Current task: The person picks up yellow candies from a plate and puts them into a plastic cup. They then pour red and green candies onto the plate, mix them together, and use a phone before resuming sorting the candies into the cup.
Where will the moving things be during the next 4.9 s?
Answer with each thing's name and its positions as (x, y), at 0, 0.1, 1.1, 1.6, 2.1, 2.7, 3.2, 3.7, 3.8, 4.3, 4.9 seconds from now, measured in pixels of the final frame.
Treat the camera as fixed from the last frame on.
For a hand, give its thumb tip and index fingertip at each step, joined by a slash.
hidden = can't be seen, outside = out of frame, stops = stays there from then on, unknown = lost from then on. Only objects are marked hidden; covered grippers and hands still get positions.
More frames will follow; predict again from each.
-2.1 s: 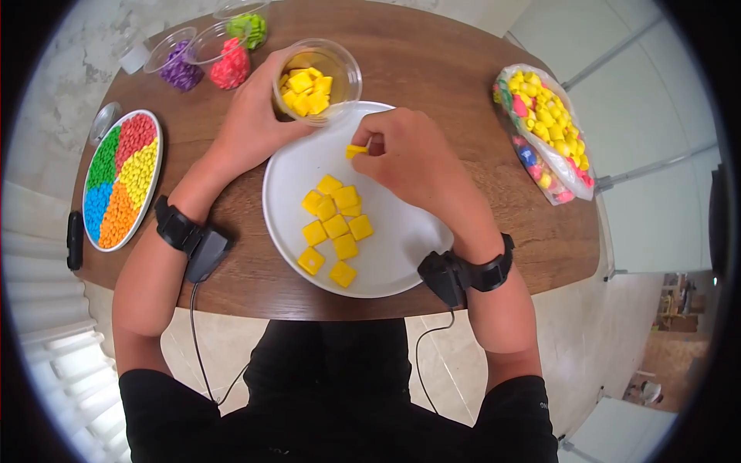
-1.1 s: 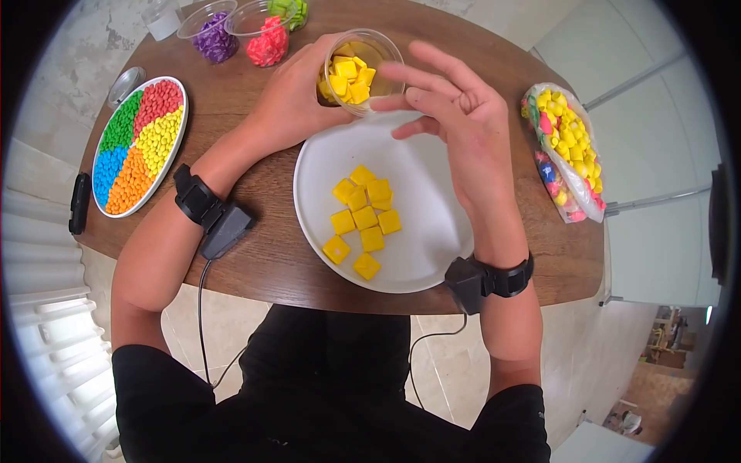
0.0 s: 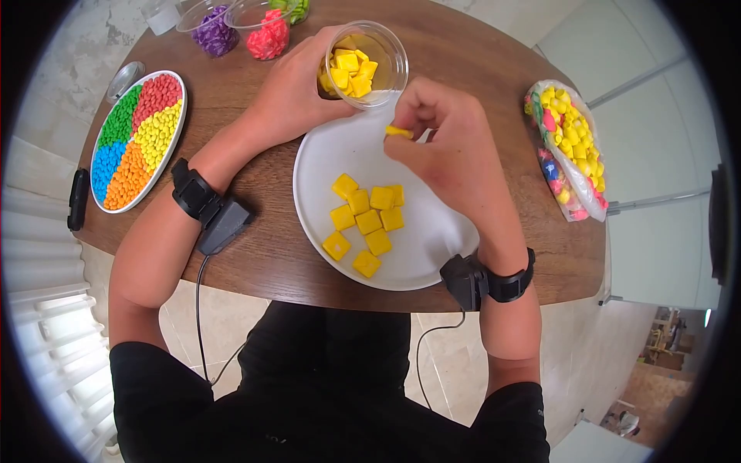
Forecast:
clear plastic cup of yellow candies: (364, 65) (363, 64) (364, 65) (364, 65) (363, 65) (313, 60) (317, 62) (303, 57) (304, 56) (314, 58) (359, 67)
yellow square candy: (398, 132) (405, 119) (391, 157) hidden hidden hidden hidden hidden hidden hidden hidden
left hand: (352, 102)/(358, 32) (353, 102)/(359, 32) (353, 103)/(359, 32) (354, 102)/(360, 31) (355, 101)/(358, 32) (311, 84)/(318, 32) (319, 85)/(326, 32) (303, 72)/(308, 28) (303, 71)/(307, 28) (317, 77)/(316, 30) (371, 98)/(371, 40)
right hand: (387, 145)/(400, 134) (391, 132)/(404, 122) (394, 159)/(396, 156) (403, 120)/(396, 115) (390, 205)/(401, 189) (365, 150)/(378, 134) (378, 100)/(387, 92) (376, 200)/(394, 195) (371, 197)/(385, 189) (360, 197)/(368, 172) (379, 181)/(379, 158)

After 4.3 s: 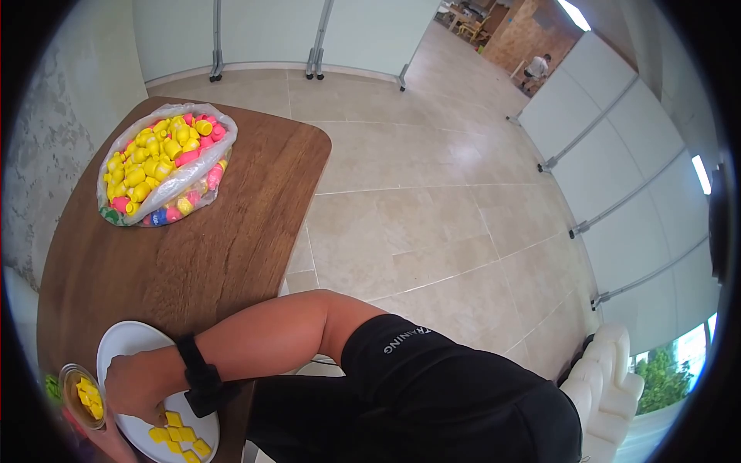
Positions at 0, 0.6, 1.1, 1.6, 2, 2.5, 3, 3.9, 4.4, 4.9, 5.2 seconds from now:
yellow square candy: (162, 434) (162, 434) (162, 434) (162, 434) (162, 434) (162, 434) (162, 434) (162, 434) (155, 426) (125, 400) (112, 413)
right hand: (164, 417)/(149, 403) (150, 407)/(136, 398) (115, 407)/(105, 394) (127, 394)/(123, 381) (80, 392)/(70, 381) (158, 418)/(151, 406) (166, 411)/(159, 404) (92, 396)/(89, 391) (160, 430)/(150, 415) (134, 405)/(129, 398) (125, 418)/(115, 406)

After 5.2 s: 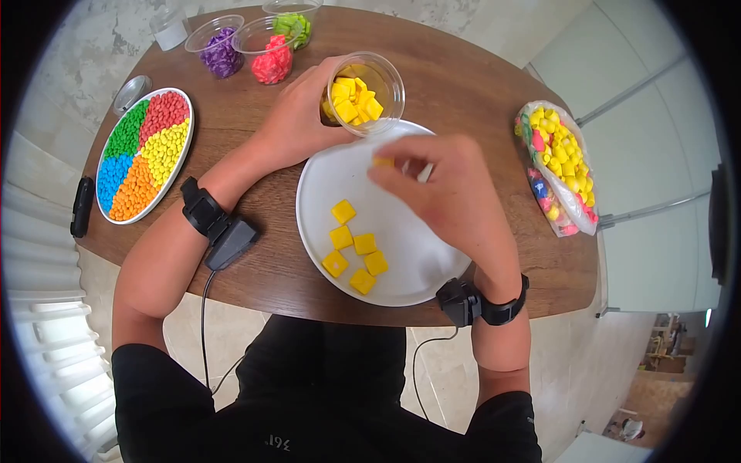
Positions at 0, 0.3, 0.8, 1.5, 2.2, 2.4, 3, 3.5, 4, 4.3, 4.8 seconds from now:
yellow square candy: (343, 212) (343, 212) (355, 214) (377, 194) (393, 139) (398, 122) hidden hidden hidden hidden hidden
yellow square candy: (365, 243) (365, 243) (365, 243) (365, 243) (365, 243) (365, 243) (365, 243) (368, 238) (376, 213) (389, 215) (374, 141)
right hand: (384, 185)/(389, 167) (375, 177)/(376, 156) (359, 222)/(360, 206) (384, 180)/(380, 178) (369, 198)/(412, 220) (381, 159)/(394, 155) (374, 190)/(382, 186) (371, 246)/(384, 238) (372, 228)/(388, 211) (391, 227)/(419, 221) (397, 141)/(404, 142)

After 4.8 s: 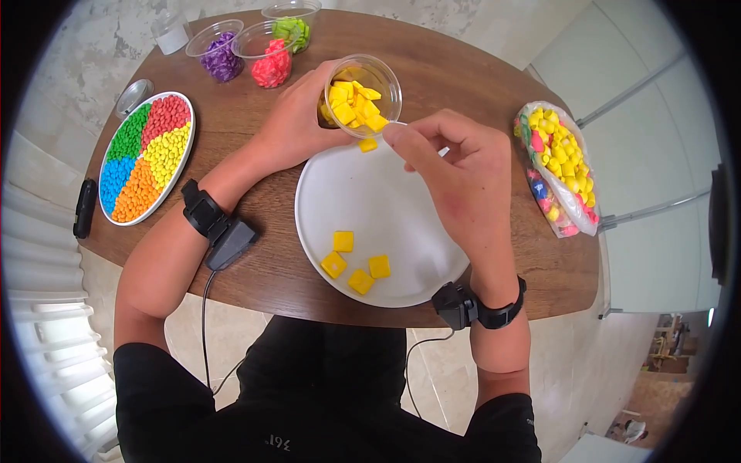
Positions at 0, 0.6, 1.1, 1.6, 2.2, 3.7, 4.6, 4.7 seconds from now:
yellow square candy: (368, 145) (365, 146) (384, 178) (406, 191) (382, 107) hidden hidden hidden
yellow square candy: (380, 266) (380, 266) (380, 266) (380, 266) (380, 266) (393, 227) hidden hidden
right hand: (391, 145)/(398, 146) (384, 186)/(378, 150) (388, 192)/(393, 175) (398, 198)/(408, 189) (390, 137)/(398, 147) (394, 210)/(405, 213) (372, 199)/(370, 182) (356, 242)/(351, 225)

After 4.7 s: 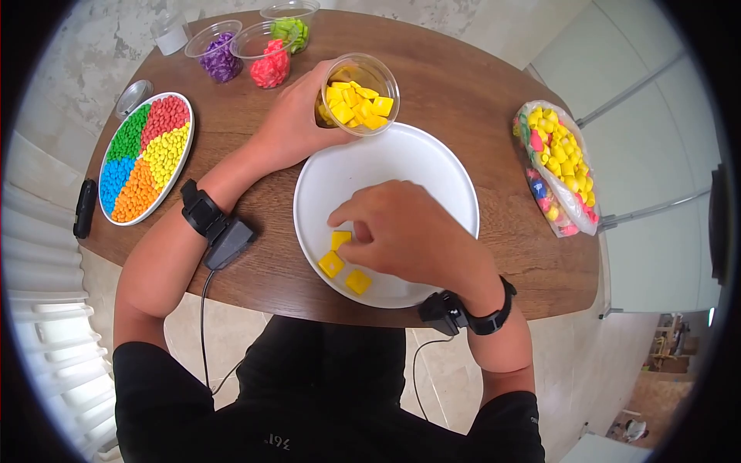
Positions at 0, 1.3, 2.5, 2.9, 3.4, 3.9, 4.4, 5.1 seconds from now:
yellow square candy: (358, 281) (358, 281) (364, 215) (385, 187) hidden hidden hidden hidden
yellow square candy: (331, 264) (331, 264) (331, 264) (331, 264) (331, 264) (329, 264) (359, 216) (359, 207)
right hand: (354, 241)/(349, 225) (405, 129)/(404, 123) (367, 225)/(380, 212) (380, 197)/(380, 190) (368, 163)/(374, 113) (342, 258)/(332, 239) (368, 226)/(379, 218) (368, 216)/(377, 207)

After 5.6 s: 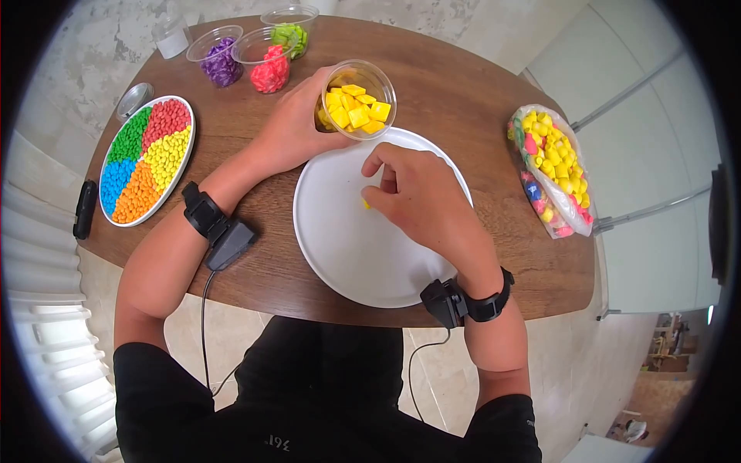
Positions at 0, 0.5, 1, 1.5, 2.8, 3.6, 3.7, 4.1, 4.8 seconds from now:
clear plastic cup of yellow candies: (357, 101) (357, 100) (356, 100) (332, 74) (351, 96) (377, 134) (376, 159) (392, 183) (392, 184)
yellow square candy: (367, 204) (378, 191) (365, 221) (370, 216) hidden hidden hidden hidden hidden
left hand: (354, 136)/(352, 71) (351, 136)/(352, 71) (353, 136)/(351, 72) (348, 106)/(327, 57) (353, 134)/(338, 66) (356, 154)/(385, 102) (359, 167)/(400, 124) (368, 188)/(410, 141) (343, 171)/(417, 160)
right hand: (371, 197)/(378, 190) (371, 198)/(379, 191) (369, 206)/(380, 200) (371, 225)/(377, 208) (381, 149)/(376, 145) (410, 191)/(411, 186) (409, 199)/(410, 188) (403, 205)/(407, 186) (408, 206)/(402, 174)

